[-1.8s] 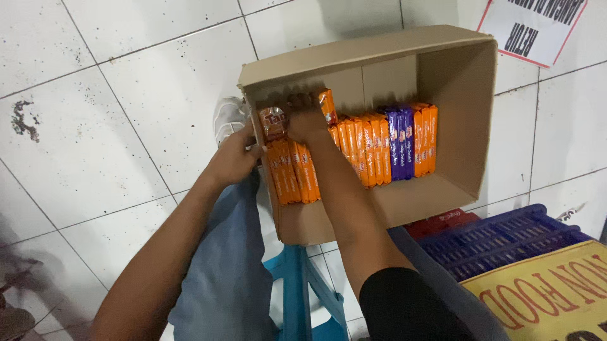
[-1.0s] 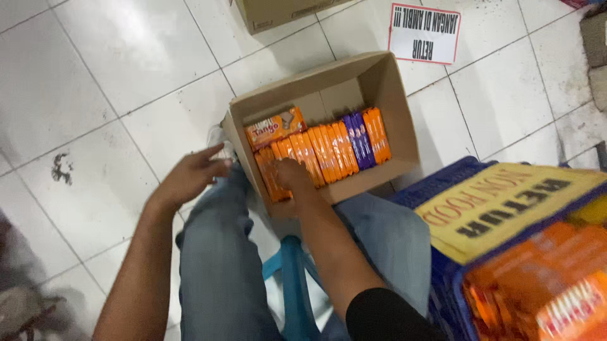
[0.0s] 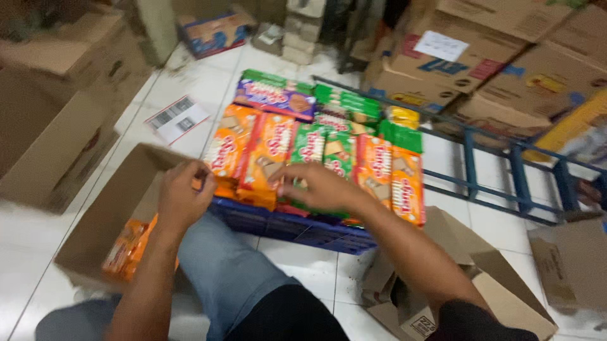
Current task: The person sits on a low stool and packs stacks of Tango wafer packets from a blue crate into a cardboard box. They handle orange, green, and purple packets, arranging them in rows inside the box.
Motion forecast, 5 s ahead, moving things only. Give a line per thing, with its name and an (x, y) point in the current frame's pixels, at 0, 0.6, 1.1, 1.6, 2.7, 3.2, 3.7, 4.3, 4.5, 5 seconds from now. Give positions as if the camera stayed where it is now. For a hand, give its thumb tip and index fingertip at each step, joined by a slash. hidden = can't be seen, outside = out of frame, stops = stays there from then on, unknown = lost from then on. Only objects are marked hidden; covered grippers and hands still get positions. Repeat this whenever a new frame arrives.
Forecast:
stack of orange wafer packets: (124, 246) (124, 246) (124, 246) (124, 246) (124, 246) (124, 246) (124, 248) (121, 242) (125, 245) (136, 250)
stack of purple wafer packets: (275, 98) (275, 98) (265, 99) (269, 101) (65, 223) (94, 248) (105, 229) (107, 219) (110, 221) (107, 227)
left hand: (212, 176)/(208, 175) (284, 170)/(275, 143) (283, 170)/(276, 144) (284, 168)/(275, 145) (14, 300)/(10, 303) (65, 288)/(72, 284) (145, 259)/(130, 259) (123, 265)/(131, 246) (137, 261)/(119, 258) (139, 268)/(143, 264)
right hand: (278, 191)/(270, 183) (278, 108)/(284, 91) (264, 110)/(281, 94) (274, 101)/(281, 89) (90, 228)/(62, 214) (109, 250)/(88, 247) (120, 230)/(96, 224) (120, 220)/(97, 212) (122, 223)/(101, 215) (120, 228)/(96, 224)

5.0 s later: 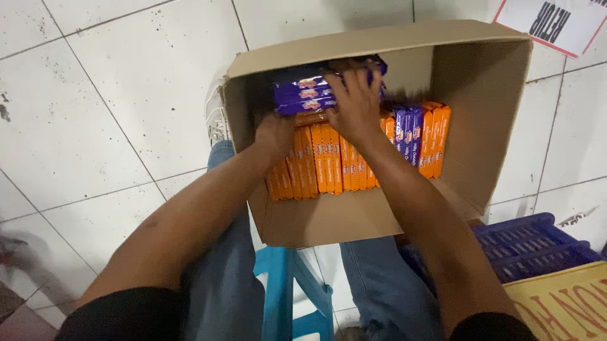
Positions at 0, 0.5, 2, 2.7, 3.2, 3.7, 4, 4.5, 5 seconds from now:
stack of purple wafer packets: (327, 89) (291, 85) (289, 84) (288, 86) (291, 79) stops
left hand: (284, 131)/(291, 127) (267, 152)/(266, 152) (261, 137)/(262, 131) (253, 149)/(261, 131) (236, 230)/(247, 218) outside outside outside outside
right hand: (333, 109)/(326, 73) (292, 104)/(283, 70) (315, 102)/(338, 67) (281, 114)/(297, 78) (315, 181)/(318, 160) outside outside outside outside

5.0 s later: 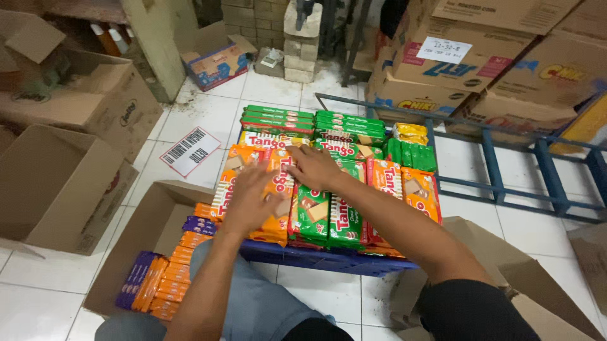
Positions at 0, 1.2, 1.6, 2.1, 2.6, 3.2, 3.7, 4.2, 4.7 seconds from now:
stack of orange wafer packets: (234, 180) (222, 195) (128, 218) (41, 242) (140, 229) (160, 238) (163, 236) (167, 238) (161, 239)
left hand: (283, 196)/(278, 174) (220, 203)/(198, 186) (129, 240)/(96, 223) (67, 260)/(25, 261) (98, 288)/(98, 278) (145, 286)/(141, 278) (149, 292)/(145, 279) (151, 290)/(146, 280) (156, 292)/(151, 282)
right hand: (286, 166)/(285, 149) (283, 168)/(281, 151) (168, 208)/(169, 172) (34, 251)/(62, 209) (151, 237)/(127, 237) (164, 243)/(153, 243) (154, 252)/(159, 245) (155, 253)/(160, 249) (144, 251)/(153, 241)

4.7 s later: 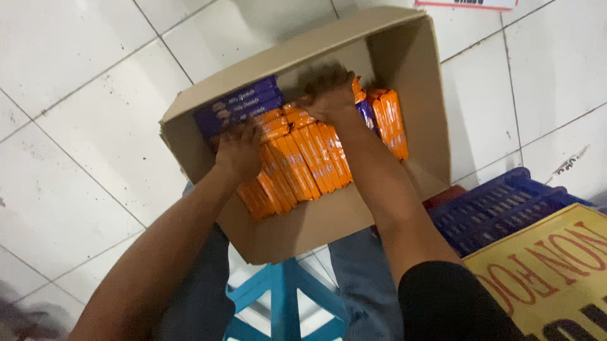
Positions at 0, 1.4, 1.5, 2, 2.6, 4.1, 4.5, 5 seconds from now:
stack of orange wafer packets: (324, 104) (330, 92) stops
left hand: (257, 155)/(259, 129) outside outside outside outside outside outside outside
right hand: (293, 99)/(308, 81) outside outside outside outside outside unknown

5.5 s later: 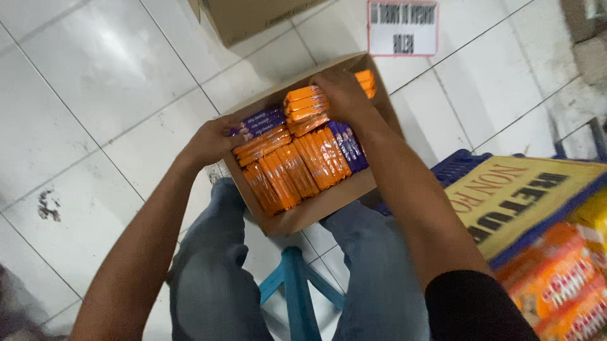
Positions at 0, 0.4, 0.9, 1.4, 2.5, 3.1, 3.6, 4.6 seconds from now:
stack of orange wafer packets: (328, 97) (312, 96) stops
left hand: (252, 138)/(247, 117) (276, 151)/(273, 133) (280, 161)/(282, 134) (282, 165)/(282, 133) (283, 166)/(282, 135) (285, 163)/(282, 126) (285, 164)/(282, 126) (272, 177)/(277, 179)
right hand: (331, 108)/(312, 84) (310, 104)/(301, 91) (312, 105)/(301, 86) (289, 126)/(297, 92) (296, 115)/(294, 92) (287, 119)/(296, 94) (290, 122)/(300, 96) (343, 116)/(346, 117)

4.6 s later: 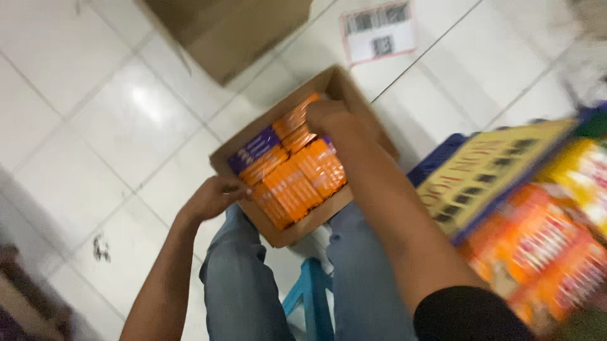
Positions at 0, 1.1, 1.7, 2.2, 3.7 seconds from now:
stack of green wafer packets: hidden outside outside outside (340, 98)
left hand: (246, 192)/(252, 193) outside outside outside (296, 163)/(302, 142)
right hand: (313, 128)/(318, 128) outside outside outside (332, 115)/(347, 101)

